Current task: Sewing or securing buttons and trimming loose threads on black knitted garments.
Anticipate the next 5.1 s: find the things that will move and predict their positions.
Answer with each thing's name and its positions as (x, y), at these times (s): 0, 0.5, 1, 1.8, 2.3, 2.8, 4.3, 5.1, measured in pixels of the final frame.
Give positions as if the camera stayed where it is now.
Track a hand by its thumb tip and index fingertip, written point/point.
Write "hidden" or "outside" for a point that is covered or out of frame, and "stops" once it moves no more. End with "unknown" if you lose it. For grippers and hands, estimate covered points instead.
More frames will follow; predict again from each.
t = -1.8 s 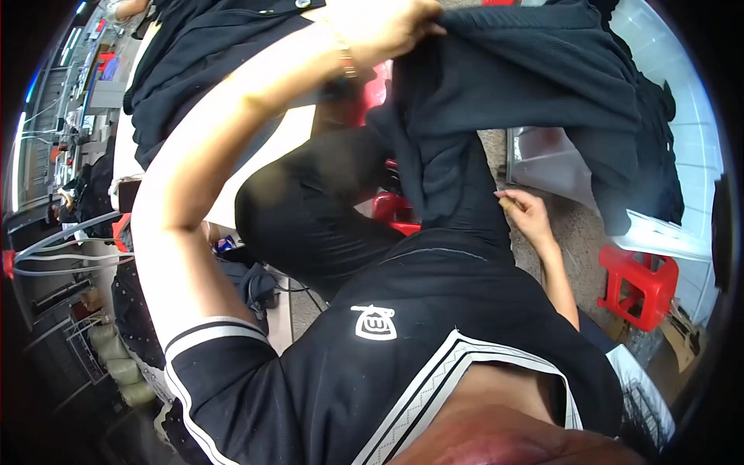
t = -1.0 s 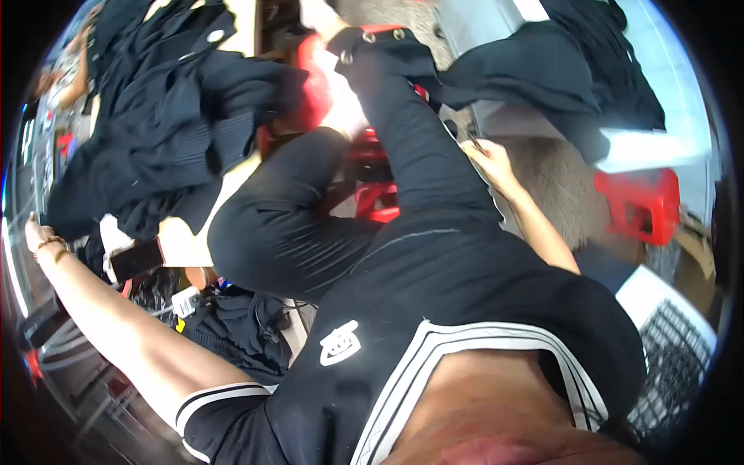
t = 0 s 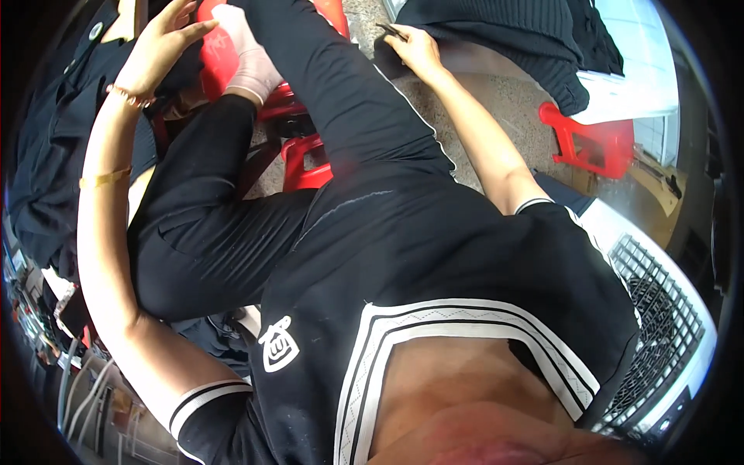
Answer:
black knitted cardigan with buttons: (494, 33) outside hidden outside (231, 43) (221, 63) (230, 94) (233, 91)
small metal thread snips: (393, 31) hidden hidden hidden hidden hidden (280, 28) (299, 19)
left hand: (213, 19)/outside (293, 28)/outside (192, 75)/outside unknown

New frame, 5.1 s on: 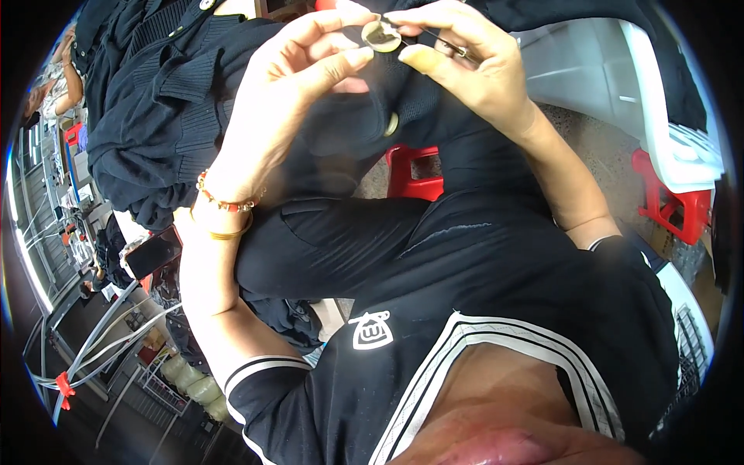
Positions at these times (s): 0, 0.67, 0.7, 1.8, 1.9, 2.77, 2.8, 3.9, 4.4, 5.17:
black knitted cardigan with buttons: (378, 99) (393, 94) (396, 93) (395, 104) (394, 104) (409, 92) (411, 91) (376, 88) (388, 86) (377, 88)
small metal thread snips: (448, 44) (448, 42) (449, 44) (420, 39) (420, 32) (442, 24) (445, 24) (428, 39) (431, 35) (436, 29)
left hand: (352, 50)/(365, 14) (355, 49)/(358, 11) (358, 50)/(358, 10) (365, 57)/(360, 12) (362, 55)/(359, 10) (362, 58)/(373, 16) (365, 57)/(376, 15) (322, 19)/(343, 12) (361, 35)/outside (331, 42)/(356, 31)
right hand: (412, 51)/(395, 17) (427, 56)/(432, 10) (425, 56)/(433, 11) (421, 49)/(410, 5) (423, 45)/(412, 4) (400, 25)/(398, 13) (403, 27)/(401, 15) (383, 66)/(372, 22) (396, 2)/outside (408, 40)/(402, 7)

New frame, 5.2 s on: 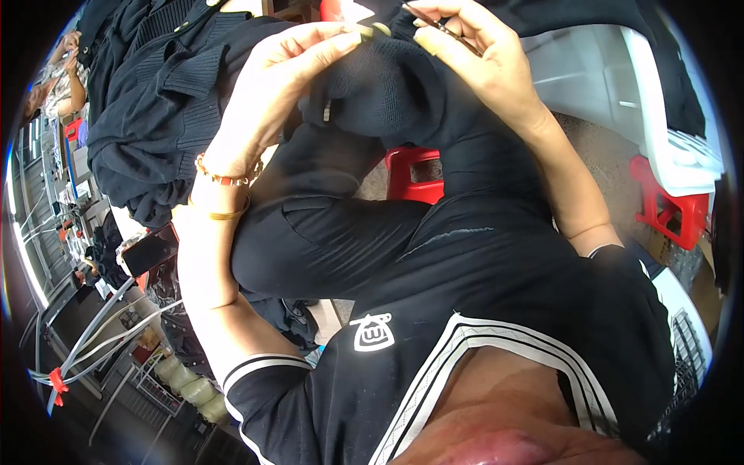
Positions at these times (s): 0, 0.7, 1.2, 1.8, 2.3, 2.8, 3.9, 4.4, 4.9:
black knitted cardigan with buttons: (384, 87) (371, 86) (407, 68) (417, 63) (407, 65) (401, 83) (407, 86) (404, 86) (407, 77)
small metal thread snips: (444, 31) (406, 41) hidden hidden (453, 21) (423, 42) (432, 47) (417, 40) (440, 31)
left hand: (340, 40)/(364, 31) (330, 32)/(353, 28) (359, 68)/(372, 46) (322, 29)/(362, 14) (346, 37)/(357, 1) (369, 50)/(373, 1) (368, 54)/(379, 3) (354, 49)/(369, 13) (355, 43)/(366, 6)
right hand: (416, 41)/(411, 9) (401, 57)/(390, 26) outside/(435, 12) (503, 18)/outside (444, 36)/(438, 0) (428, 56)/(413, 10) (436, 60)/(421, 22) (425, 54)/(411, 23) (430, 44)/(417, 18)

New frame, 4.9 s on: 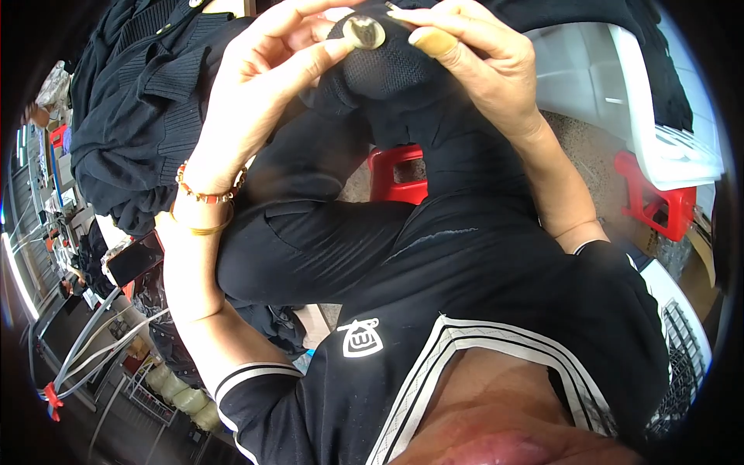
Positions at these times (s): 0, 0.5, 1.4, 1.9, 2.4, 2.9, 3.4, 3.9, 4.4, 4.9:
black knitted cardigan with buttons: (389, 76) (367, 75) (368, 72) (358, 74) (388, 59) (366, 88) (363, 82) stops
small metal thread snips: (424, 28) (400, 38) (388, 26) (422, 31) outside outside (457, 17) (396, 41) (391, 40) (387, 32)
left hand: (337, 42)/(348, 3) (314, 31)/(335, 26) (323, 20)/(340, 20) (331, 32)/(348, 5) (313, 51)/(330, 44) (314, 61)/(335, 1) (312, 52)/(331, 35) (302, 32)/(331, 21) (302, 28)/(334, 18) (312, 31)/(343, 20)
right hand: (414, 41)/(401, 15) (403, 49)/(397, 12) (392, 41)/(383, 1) (386, 49)/(389, 31) outside/(420, 3) outside (419, 28)/outside (414, 63)/(390, 18) (404, 61)/(384, 14) (400, 52)/(386, 10)

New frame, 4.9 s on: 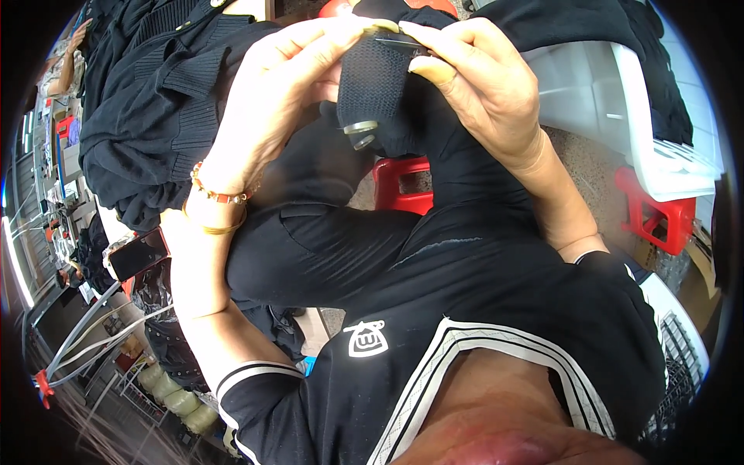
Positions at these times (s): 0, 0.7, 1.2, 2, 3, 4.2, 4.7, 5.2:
black knitted cardigan with buttons: (381, 87) (391, 98) (394, 92) (375, 105) (375, 113) (379, 125) stops
small metal thread snips: (407, 46) (460, 30) (490, 24) (460, 79) (445, 64) (436, 83) (427, 91) (421, 94)
left hand: (336, 40)/(364, 32) (354, 10)/(385, 12) (375, 71)/(388, 28) (373, 63)/(394, 46) (393, 90)/(405, 64) (377, 101)/(390, 76) (383, 107)/(395, 83) (381, 109)/(393, 85)
right hand: (418, 66)/(408, 26) (405, 35)/(407, 35) (441, 2)/outside (414, 82)/(431, 49) (453, 78)/(435, 30) (457, 93)/(434, 56) (451, 94)/(426, 64) (448, 94)/(428, 76)

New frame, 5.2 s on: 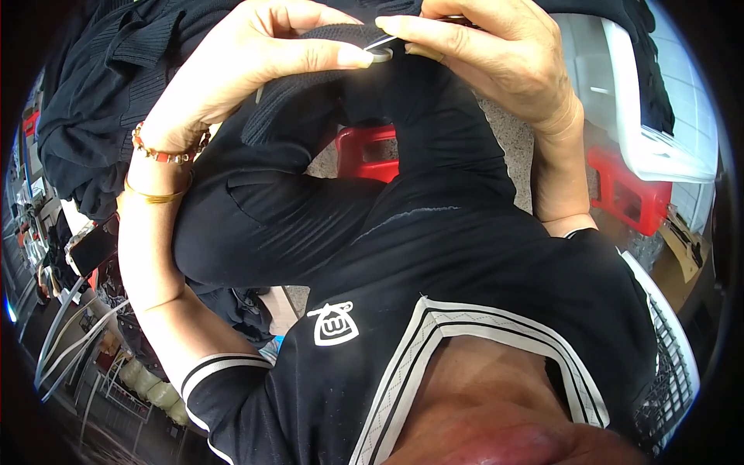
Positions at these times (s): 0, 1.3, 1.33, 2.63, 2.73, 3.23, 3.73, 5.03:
black knitted cardigan with buttons: (337, 84) (379, 45) (377, 44) (344, 18) stops
small metal thread snips: (391, 41) hidden hidden outside outside outside outside outside
left hand: (344, 61)/(358, 38) (341, 29)/outside (330, 28)/outside outside stops
right hand: (422, 42)/(400, 20) outside outside (394, 4)/outside (393, 5)/outside outside (394, 2)/outside (402, 10)/outside

